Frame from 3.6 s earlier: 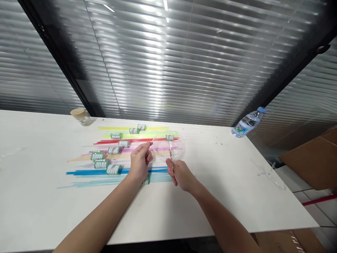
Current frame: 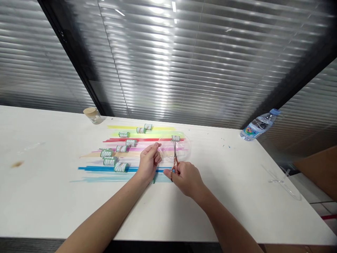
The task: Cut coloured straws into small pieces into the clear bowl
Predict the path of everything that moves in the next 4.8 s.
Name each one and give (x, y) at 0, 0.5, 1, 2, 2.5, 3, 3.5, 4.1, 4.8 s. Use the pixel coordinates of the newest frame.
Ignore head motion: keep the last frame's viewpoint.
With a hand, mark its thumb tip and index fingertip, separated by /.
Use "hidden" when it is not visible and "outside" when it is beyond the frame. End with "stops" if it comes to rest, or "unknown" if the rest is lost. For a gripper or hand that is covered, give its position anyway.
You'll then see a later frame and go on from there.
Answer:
right hand: (163, 171)/(182, 177) (176, 161)/(180, 178) (167, 166)/(179, 179) (170, 161)/(179, 178) (170, 158)/(178, 177) (168, 160)/(177, 176) (174, 157)/(178, 177) (178, 159)/(177, 180) (179, 165)/(178, 185)

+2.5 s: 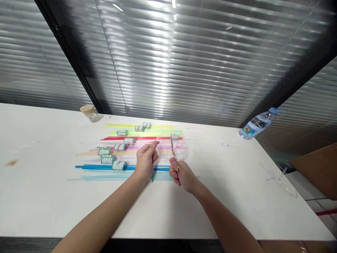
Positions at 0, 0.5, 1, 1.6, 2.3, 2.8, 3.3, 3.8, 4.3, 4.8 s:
rose-gold scissors: (174, 155) (174, 158) (176, 156) (176, 156) (176, 156) (173, 158) (173, 158) (172, 161) (174, 161) (212, 144)
right hand: (169, 157)/(177, 176) (167, 159)/(176, 175) (173, 156)/(177, 176) (176, 158)/(176, 178) (178, 163)/(177, 184) (176, 164)/(175, 186) (174, 162)/(175, 185) (171, 167)/(174, 184) (170, 168)/(175, 184) (198, 144)/(194, 159)

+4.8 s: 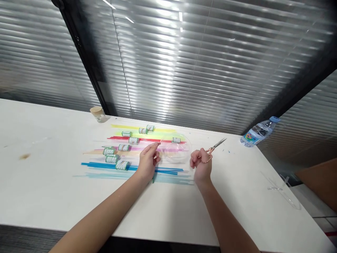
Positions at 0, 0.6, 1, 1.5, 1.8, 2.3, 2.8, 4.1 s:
rose-gold scissors: (212, 149) (195, 150) (195, 150) (194, 147) (192, 147) (185, 151) (179, 153) (176, 159)
clear plastic bowl: (174, 150) (172, 142) (169, 143) stops
long translucent white straw: (129, 143) (123, 140) (117, 137) (95, 147) (91, 156) (103, 153) (104, 153) (112, 155)
left hand: (159, 143)/(159, 145) (157, 141)/(156, 143) (156, 140)/(157, 144) (150, 139)/(149, 139) (151, 141)/(150, 140) (153, 143)/(154, 143) (156, 144)/(156, 144) (162, 153)/(164, 153)
right hand: (199, 148)/(194, 162) (184, 151)/(183, 155) (185, 151)/(187, 156) (187, 149)/(188, 156) (185, 150)/(191, 156) (177, 158)/(179, 157) (175, 165)/(171, 157) (169, 163)/(174, 171)

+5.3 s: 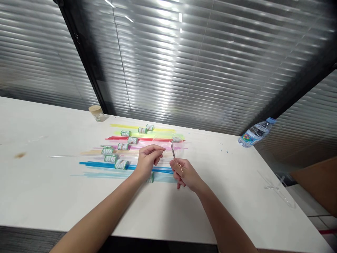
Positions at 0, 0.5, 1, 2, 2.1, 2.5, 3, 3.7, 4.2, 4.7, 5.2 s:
long translucent white straw: (109, 153) (113, 151) (118, 150) (115, 152) (116, 152) (114, 152) (113, 152) (122, 150) (129, 151) (121, 157) (117, 159)

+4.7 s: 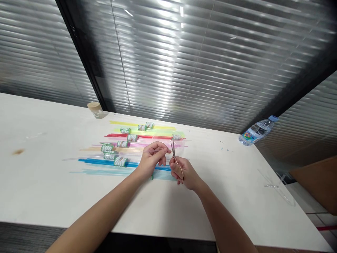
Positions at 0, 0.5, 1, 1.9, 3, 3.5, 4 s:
rose-gold scissors: (175, 157) (174, 157) (175, 157) (184, 150) (198, 145) (238, 142) (226, 141)
long translucent white straw: (120, 155) (116, 156) (114, 156) (128, 148) (157, 130) (219, 97) (201, 104)
left hand: (168, 149)/(166, 151) (169, 150)/(167, 152) (169, 150)/(167, 152) (171, 151)/(167, 155) (170, 151)/(170, 149) (204, 200)/(202, 199) (197, 175)/(195, 174)
right hand: (168, 163)/(173, 170) (168, 163)/(173, 170) (168, 162)/(173, 170) (174, 154)/(174, 157) (187, 147)/(189, 153) (229, 137)/(228, 141) (216, 137)/(216, 142)

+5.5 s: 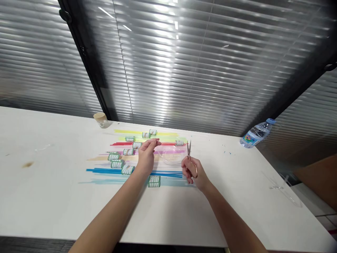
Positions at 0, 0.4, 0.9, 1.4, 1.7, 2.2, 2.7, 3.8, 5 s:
rose-gold scissors: (190, 158) (183, 162) stops
long translucent white straw: (132, 145) (136, 145) (140, 150) (138, 152) (137, 152) (137, 151) (136, 151) (138, 148) (138, 149)
left hand: (157, 140)/(157, 142) (162, 145)/(161, 147) (167, 150)/(167, 151) (167, 151)/(167, 152) (166, 152)/(167, 154) (166, 152)/(167, 154) (166, 151)/(166, 153) (169, 149)/(168, 155) (167, 147)/(168, 153)
right hand: (183, 158)/(184, 167) (177, 164)/(180, 173) (178, 161)/(183, 170) (178, 160)/(182, 171) (179, 159)/(182, 173) (178, 159)/(182, 173) (175, 161)/(183, 174) (177, 160)/(181, 173) (178, 160)/(181, 173)

